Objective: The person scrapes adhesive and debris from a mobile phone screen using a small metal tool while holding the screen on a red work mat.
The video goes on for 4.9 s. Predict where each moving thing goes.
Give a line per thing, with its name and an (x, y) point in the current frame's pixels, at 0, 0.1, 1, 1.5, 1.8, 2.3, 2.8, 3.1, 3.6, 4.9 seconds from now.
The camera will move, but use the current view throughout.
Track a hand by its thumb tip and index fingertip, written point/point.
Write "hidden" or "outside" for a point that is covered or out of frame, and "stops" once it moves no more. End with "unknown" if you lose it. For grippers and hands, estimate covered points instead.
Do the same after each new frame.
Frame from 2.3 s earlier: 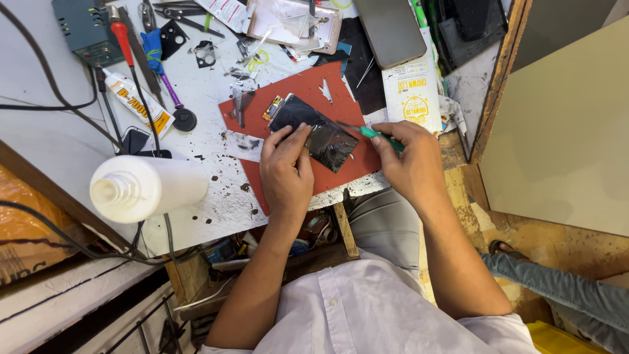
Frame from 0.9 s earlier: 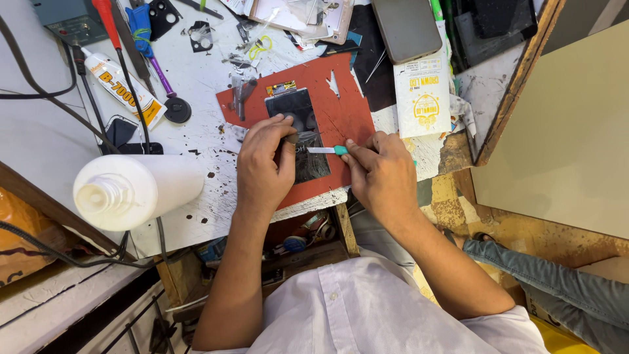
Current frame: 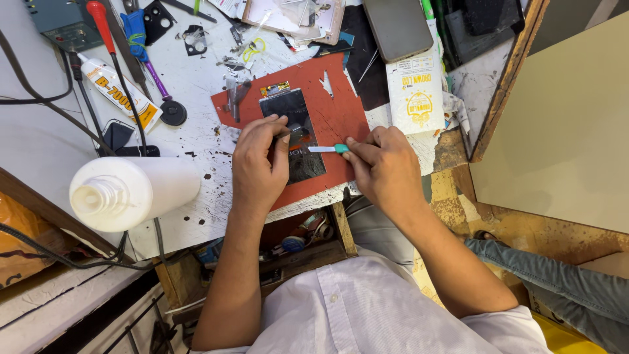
green-handled blade knife: (344, 148) (343, 150) (332, 139) (342, 152) (337, 140) (330, 133) (327, 125) (336, 132) (379, 136) (368, 143)
right hand: (346, 153)/(350, 143) (346, 156)/(348, 145) (333, 142)/(335, 133) (345, 157)/(346, 146) (338, 146)/(341, 135) (331, 138)/(332, 126) (328, 133)/(325, 116) (337, 136)/(339, 127) (382, 143)/(387, 132) (369, 149)/(372, 137)

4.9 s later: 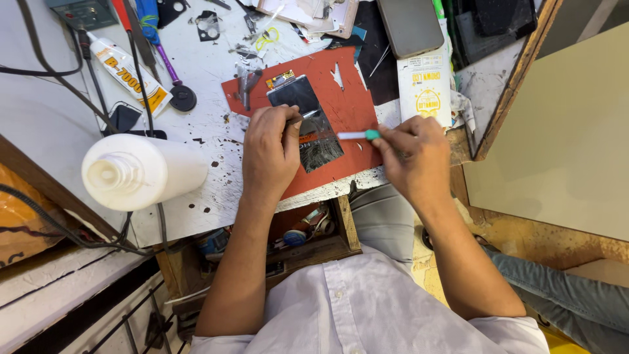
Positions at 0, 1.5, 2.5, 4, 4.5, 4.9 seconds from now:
green-handled blade knife: (375, 135) (356, 126) (356, 122) (362, 128) (362, 124) (356, 125)
left hand: (297, 121)/(295, 118) (296, 120)/(295, 115) (309, 144)/(301, 139) (328, 135)/(333, 112) (331, 131)/(331, 125) (329, 132)/(331, 124)
right hand: (377, 140)/(380, 129) (358, 132)/(361, 119) (357, 127)/(363, 120) (362, 133)/(367, 123) (362, 128)/(366, 118) (357, 129)/(361, 121)

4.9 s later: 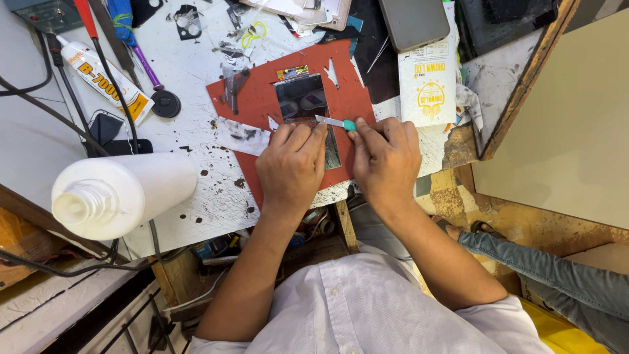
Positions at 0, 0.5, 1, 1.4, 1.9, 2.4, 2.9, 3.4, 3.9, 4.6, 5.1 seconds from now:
green-handled blade knife: (352, 126) (348, 122) (344, 119) (342, 115) (339, 111) (333, 105) (328, 96) (325, 83) (322, 78) (374, 81) (419, 131)
left hand: (323, 135)/(325, 126) (323, 133)/(323, 127) (322, 133)/(322, 127) (321, 133)/(321, 127) (321, 133)/(321, 125) (321, 132)/(320, 125) (320, 131)/(319, 125) (321, 130)/(319, 125) (320, 131)/(319, 122) (295, 129)/(291, 123) (271, 86)/(275, 80)
right hand: (353, 130)/(357, 122) (348, 129)/(352, 118) (345, 123)/(349, 115) (343, 120)/(347, 111) (341, 116)/(344, 106) (335, 109)/(339, 100) (330, 100)/(333, 89) (326, 88)/(331, 78) (324, 83)/(328, 72) (375, 89)/(382, 78) (418, 137)/(429, 125)

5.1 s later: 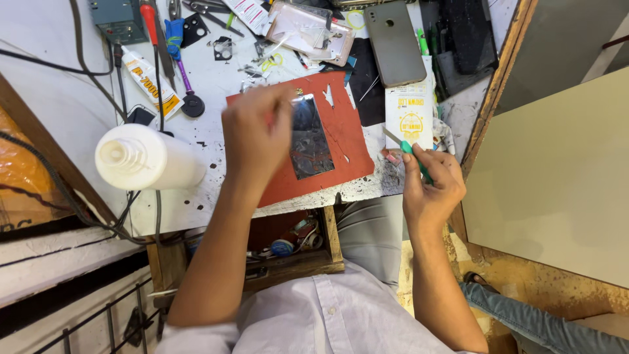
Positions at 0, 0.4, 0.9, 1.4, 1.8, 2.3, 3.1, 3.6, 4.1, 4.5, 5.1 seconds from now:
green-handled blade knife: (408, 149) (373, 154) (344, 143) (354, 144) (341, 169) (333, 165) (341, 160) (347, 153) (340, 150) (336, 143) (395, 125)
left hand: (286, 96)/(290, 92) (379, 287)/(385, 277) (347, 187)/(305, 142) (325, 170)/(291, 129) (315, 195)/(274, 153) (302, 170)/(297, 147) (296, 164)/(296, 158) (298, 166)/(300, 148) stops
right hand: (407, 154)/(416, 144) (375, 159)/(380, 149) (346, 149)/(348, 136) (355, 149)/(358, 138) (343, 176)/(344, 163) (335, 172)/(337, 160) (344, 164)/(347, 154) (348, 160)/(351, 148) (341, 154)/(344, 143) (335, 148)/(340, 138) (396, 129)/(400, 126)

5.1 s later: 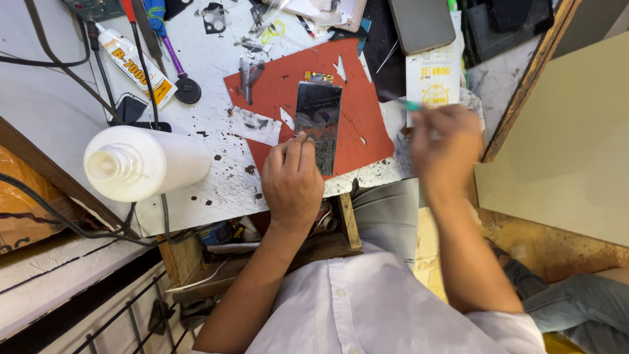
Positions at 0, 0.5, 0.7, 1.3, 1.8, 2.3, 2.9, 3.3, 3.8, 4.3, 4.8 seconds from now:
green-handled blade knife: (415, 106) (358, 140) (350, 136) (350, 137) (362, 152) (352, 138) (356, 144) (351, 134) (362, 148) (350, 133) (361, 135)
right hand: (416, 111)/(421, 107) (359, 144)/(363, 135) (350, 140)/(355, 131) (349, 143)/(355, 136) (363, 155)/(369, 150) (350, 142)/(357, 137) (356, 148)/(361, 143) (350, 140)/(357, 134) (364, 151)/(368, 147) (349, 137)/(356, 131) (363, 141)/(368, 138)

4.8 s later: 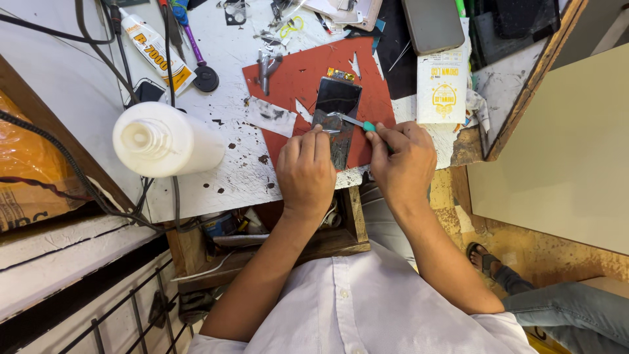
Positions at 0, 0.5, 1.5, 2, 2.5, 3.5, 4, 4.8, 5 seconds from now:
green-handled blade knife: (371, 128) (378, 145) (366, 125) (373, 141) (360, 129) (370, 127) (413, 136) (374, 156) (373, 152)
left hand: (323, 143)/(323, 132) (321, 143)/(322, 130) (326, 144)/(326, 136) (324, 142)/(325, 137) (324, 142)/(325, 135) (324, 149)/(325, 144) stops
right hand: (373, 134)/(378, 131) (379, 151)/(385, 140) (365, 131)/(372, 123) (373, 145)/(380, 139) (360, 133)/(366, 128) (369, 135)/(377, 127) (412, 142)/(421, 134) (376, 163)/(379, 150) (373, 159)/(377, 148)

